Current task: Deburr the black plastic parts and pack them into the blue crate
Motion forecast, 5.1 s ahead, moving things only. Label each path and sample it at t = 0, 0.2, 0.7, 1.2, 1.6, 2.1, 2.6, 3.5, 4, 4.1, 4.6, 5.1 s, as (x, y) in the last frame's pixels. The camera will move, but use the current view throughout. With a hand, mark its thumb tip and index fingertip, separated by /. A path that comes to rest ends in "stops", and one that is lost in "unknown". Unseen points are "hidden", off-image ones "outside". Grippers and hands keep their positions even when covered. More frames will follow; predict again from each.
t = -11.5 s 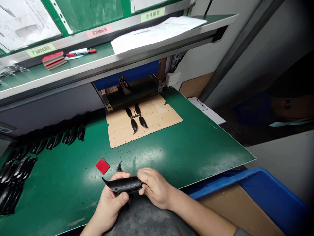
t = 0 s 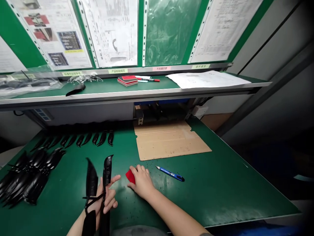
red sanding pad: (130, 176) (130, 175) (135, 173) (122, 198) (122, 199) (129, 183) (135, 169) (131, 192) hidden hidden hidden (131, 185)
black plastic sprue with molded parts: (97, 198) (93, 191) (106, 188) (104, 187) (105, 189) (110, 192) (110, 194) (111, 195) (124, 214) (125, 211) (124, 191) (115, 168)
left hand: (106, 179)/(119, 179) (101, 179)/(109, 176) (114, 180)/(119, 185) (117, 188)/(117, 194) (118, 187)/(116, 198) (118, 185)/(121, 197) (119, 186)/(126, 188) (120, 184)/(126, 185) (126, 191)/(123, 169) (129, 190)/(127, 168) (123, 192)/(117, 199) (110, 173)/(110, 181)
right hand: (129, 184)/(130, 169) (128, 177)/(129, 170) (135, 175)/(129, 169) (128, 190)/(117, 183) (129, 190)/(117, 184) (131, 178)/(128, 181) (134, 172)/(129, 170) (132, 186)/(124, 188) (129, 197)/(128, 182) (129, 198)/(132, 188) (132, 192)/(132, 189) (129, 175)/(130, 165)

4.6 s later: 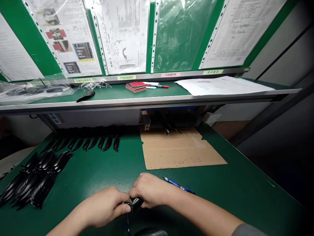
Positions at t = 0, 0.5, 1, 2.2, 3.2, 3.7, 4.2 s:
black plastic sprue with molded parts: (130, 206) (121, 178) (109, 191) (106, 212) (108, 204) hidden hidden
left hand: (129, 207)/(122, 214) (116, 183)/(115, 192) (106, 189)/(99, 202) (99, 201)/(93, 214) (107, 188)/(112, 195) (33, 172)/(39, 167) (122, 200)/(132, 202)
right hand: (138, 207)/(138, 203) (135, 187)/(136, 175) (126, 204)/(127, 196) (123, 208)/(115, 203) unknown

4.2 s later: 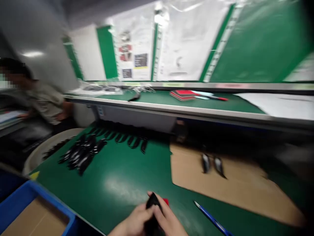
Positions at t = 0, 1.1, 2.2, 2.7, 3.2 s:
blue craft knife: (212, 219) (201, 218) hidden (203, 229) (202, 229)
pair of curved black plastic parts: (154, 215) outside outside outside outside
left hand: (155, 203)/(162, 209) (167, 225)/outside outside (163, 220)/(164, 216) (165, 228)/(166, 218)
right hand: (158, 206)/(153, 194) (177, 228)/(172, 218) outside outside/(170, 222) outside/(175, 235)

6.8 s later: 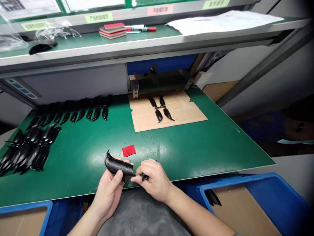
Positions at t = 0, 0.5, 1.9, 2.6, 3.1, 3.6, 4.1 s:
blue craft knife: (143, 176) (155, 158) (153, 151) (154, 153) (151, 154) (148, 155) (138, 162)
pair of curved black plastic parts: (119, 167) (111, 178) (120, 151) (119, 153) (119, 155) (117, 153) (115, 153)
left hand: (121, 169)/(122, 160) (113, 187)/(110, 168) (121, 155)/(119, 146) (123, 157)/(122, 148) (121, 158)/(120, 149) (116, 156)/(115, 145) (116, 158)/(114, 149)
right hand: (133, 178)/(138, 177) (130, 188)/(136, 174) (129, 165)/(134, 162) (125, 164)/(131, 164) (125, 168)/(129, 172) (127, 164)/(126, 164) (127, 167)/(129, 164)

